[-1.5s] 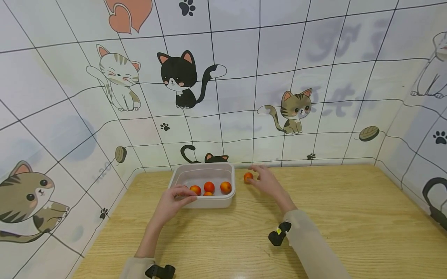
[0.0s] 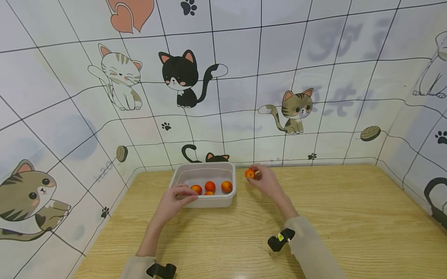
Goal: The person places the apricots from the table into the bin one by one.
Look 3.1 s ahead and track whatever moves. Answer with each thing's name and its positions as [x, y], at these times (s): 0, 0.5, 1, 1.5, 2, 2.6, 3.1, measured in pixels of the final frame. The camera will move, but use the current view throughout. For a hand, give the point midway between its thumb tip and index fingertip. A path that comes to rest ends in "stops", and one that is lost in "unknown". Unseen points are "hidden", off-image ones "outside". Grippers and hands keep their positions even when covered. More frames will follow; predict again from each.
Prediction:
orange-red apricot: [250, 174] [246, 173] [235, 175] [224, 178] [219, 193] stops
left hand: [200, 198] [200, 198] [200, 197] [200, 198] [200, 197] [199, 190] [202, 185]
right hand: [251, 174] [247, 173] [236, 176] [226, 180] [227, 181] [229, 183] [238, 182]

